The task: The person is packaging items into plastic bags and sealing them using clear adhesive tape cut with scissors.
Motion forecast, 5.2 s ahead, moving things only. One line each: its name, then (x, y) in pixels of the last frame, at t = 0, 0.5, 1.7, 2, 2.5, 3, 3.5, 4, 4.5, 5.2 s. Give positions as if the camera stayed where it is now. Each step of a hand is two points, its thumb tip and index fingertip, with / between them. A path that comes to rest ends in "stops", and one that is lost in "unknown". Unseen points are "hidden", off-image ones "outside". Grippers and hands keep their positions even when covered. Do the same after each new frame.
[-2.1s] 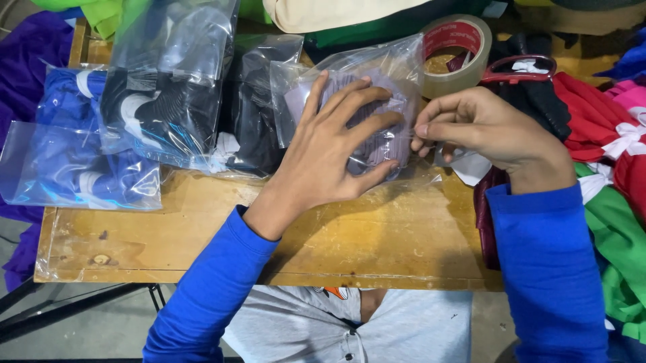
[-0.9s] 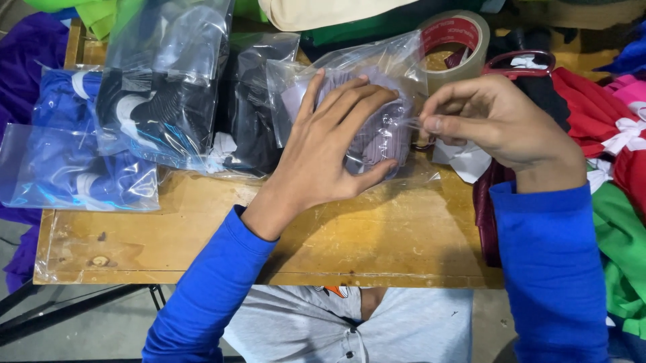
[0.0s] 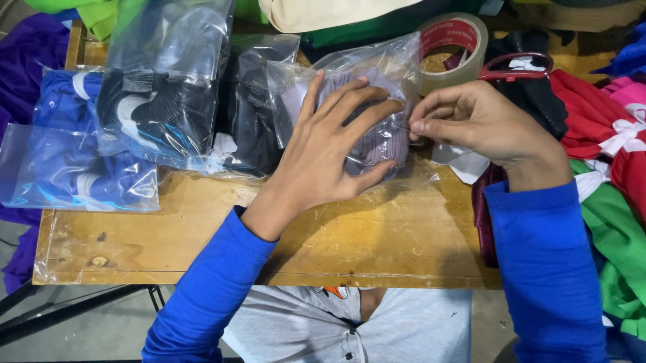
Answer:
left hand: (397, 162)/(399, 107) (397, 162)/(398, 109) (396, 161)/(406, 126) (396, 163)/(401, 132) (396, 161)/(398, 132) (396, 162)/(398, 133) stops
right hand: (415, 132)/(408, 126) (415, 131)/(408, 125) (411, 130)/(413, 123) (409, 131)/(416, 123) (409, 133)/(413, 124) (426, 99)/(414, 109) (402, 140)/(406, 115) (405, 136)/(393, 113) (407, 132)/(389, 111) (411, 131)/(391, 115)

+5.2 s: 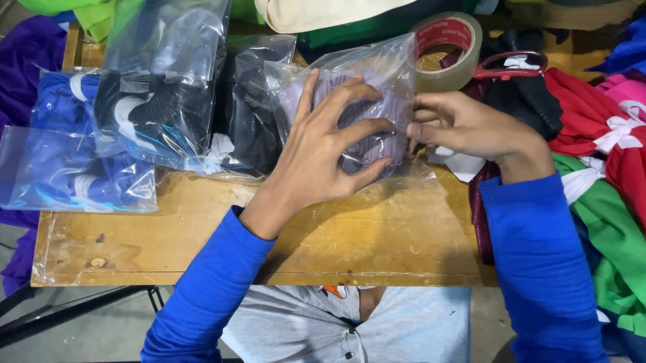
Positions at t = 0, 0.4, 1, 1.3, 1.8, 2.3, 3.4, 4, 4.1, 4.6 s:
clear plastic bag of lilac fabric: (353, 119) (352, 120) (353, 119) (354, 120) (362, 119) (361, 120) (370, 125) (379, 129) (380, 130) (382, 141)
roll of clear tape with red core: (443, 52) (443, 52) (443, 52) (443, 52) (443, 52) (443, 52) (441, 52) (509, 23) (507, 21) (383, 65)
left hand: (391, 160)/(389, 131) (391, 160)/(390, 132) (391, 160)/(389, 133) (391, 161)/(389, 132) (345, 117)/(343, 91) (339, 112)/(341, 84) (320, 119)/(342, 91) (332, 117)/(351, 96) (338, 113)/(353, 95) (346, 111)/(343, 79)
right hand: (406, 130)/(387, 114) (400, 141)/(386, 115) (403, 142)/(382, 111) (406, 139)/(386, 113) (420, 88)/(410, 123) (392, 112)/(398, 111) (439, 100)/(431, 68) (483, 52)/(502, 32) (486, 46)/(511, 27) (404, 109)/(405, 85)

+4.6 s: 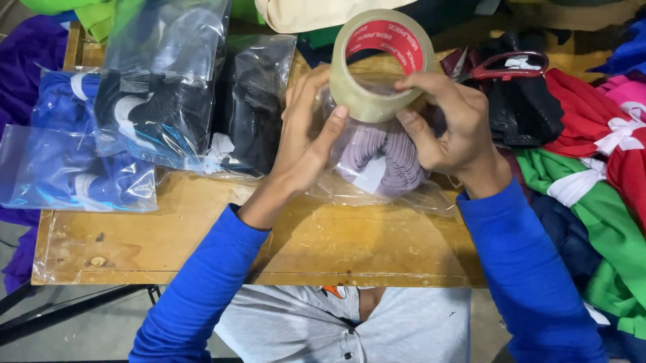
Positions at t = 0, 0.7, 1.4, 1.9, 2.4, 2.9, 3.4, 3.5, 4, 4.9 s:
roll of clear tape with red core: (382, 65) (366, 90) (371, 95) stops
left hand: (344, 110)/(341, 79) (371, 128)/(354, 108) (358, 128)/(355, 106) (357, 129)/(357, 111) stops
right hand: (403, 109)/(404, 85) (382, 122)/(377, 95) (380, 126)/(376, 103) (376, 130)/(375, 110) stops

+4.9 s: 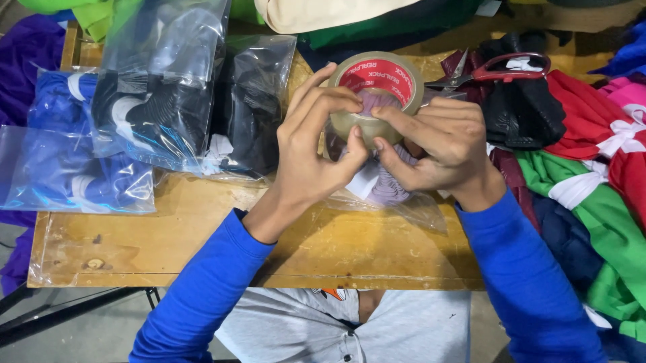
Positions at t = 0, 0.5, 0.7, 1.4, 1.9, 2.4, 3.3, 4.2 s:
left hand: (358, 128)/(359, 114) (334, 128)/(357, 112) (350, 125)/(347, 96) (353, 114)/(348, 117) (351, 113)/(347, 120) (347, 120)/(339, 117) (353, 115)/(347, 119) (358, 118)/(344, 121)

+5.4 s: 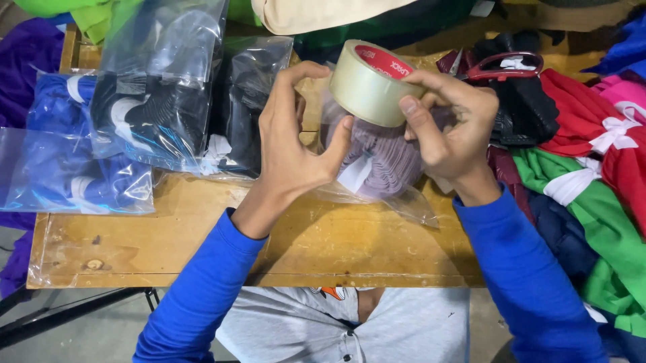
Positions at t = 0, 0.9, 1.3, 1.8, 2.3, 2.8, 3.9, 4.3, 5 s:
roll of clear tape with red core: (376, 83) (362, 97) stops
left hand: (349, 117)/(324, 75) (361, 134)/(354, 113) (361, 133)/(350, 117) (356, 133)/(349, 118) (352, 135)/(348, 115) (344, 141)/(348, 116) (348, 144)/(350, 111) (357, 138)/(349, 111) (344, 144)/(351, 110)
right hand: (403, 97)/(398, 81) (375, 125)/(372, 111) stops

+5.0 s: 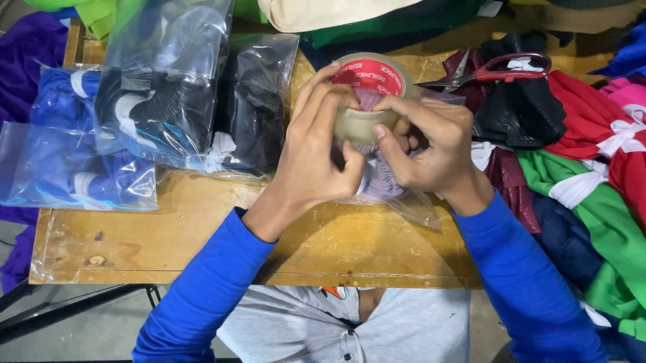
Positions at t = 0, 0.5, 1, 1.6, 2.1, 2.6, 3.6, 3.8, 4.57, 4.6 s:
roll of clear tape with red core: (367, 97) (369, 97) (369, 96) (376, 91) (377, 92) (376, 91) (386, 86) stops
left hand: (350, 144)/(358, 109) (359, 139)/(362, 105) (359, 140)/(361, 94) (362, 129)/(339, 132) (364, 130)/(343, 136) (359, 130)/(349, 139) (354, 115)/(348, 108) (352, 115)/(349, 109) (350, 118)/(347, 117) (348, 117)/(346, 117)
right hand: (379, 123)/(377, 108) (380, 121)/(378, 105) (381, 121)/(378, 105) (382, 115)/(382, 101) (381, 115)/(379, 101) (381, 116)/(380, 101) (382, 112)/(383, 96) (381, 112)/(382, 95) (375, 116)/(377, 102) (375, 117)/(377, 102)

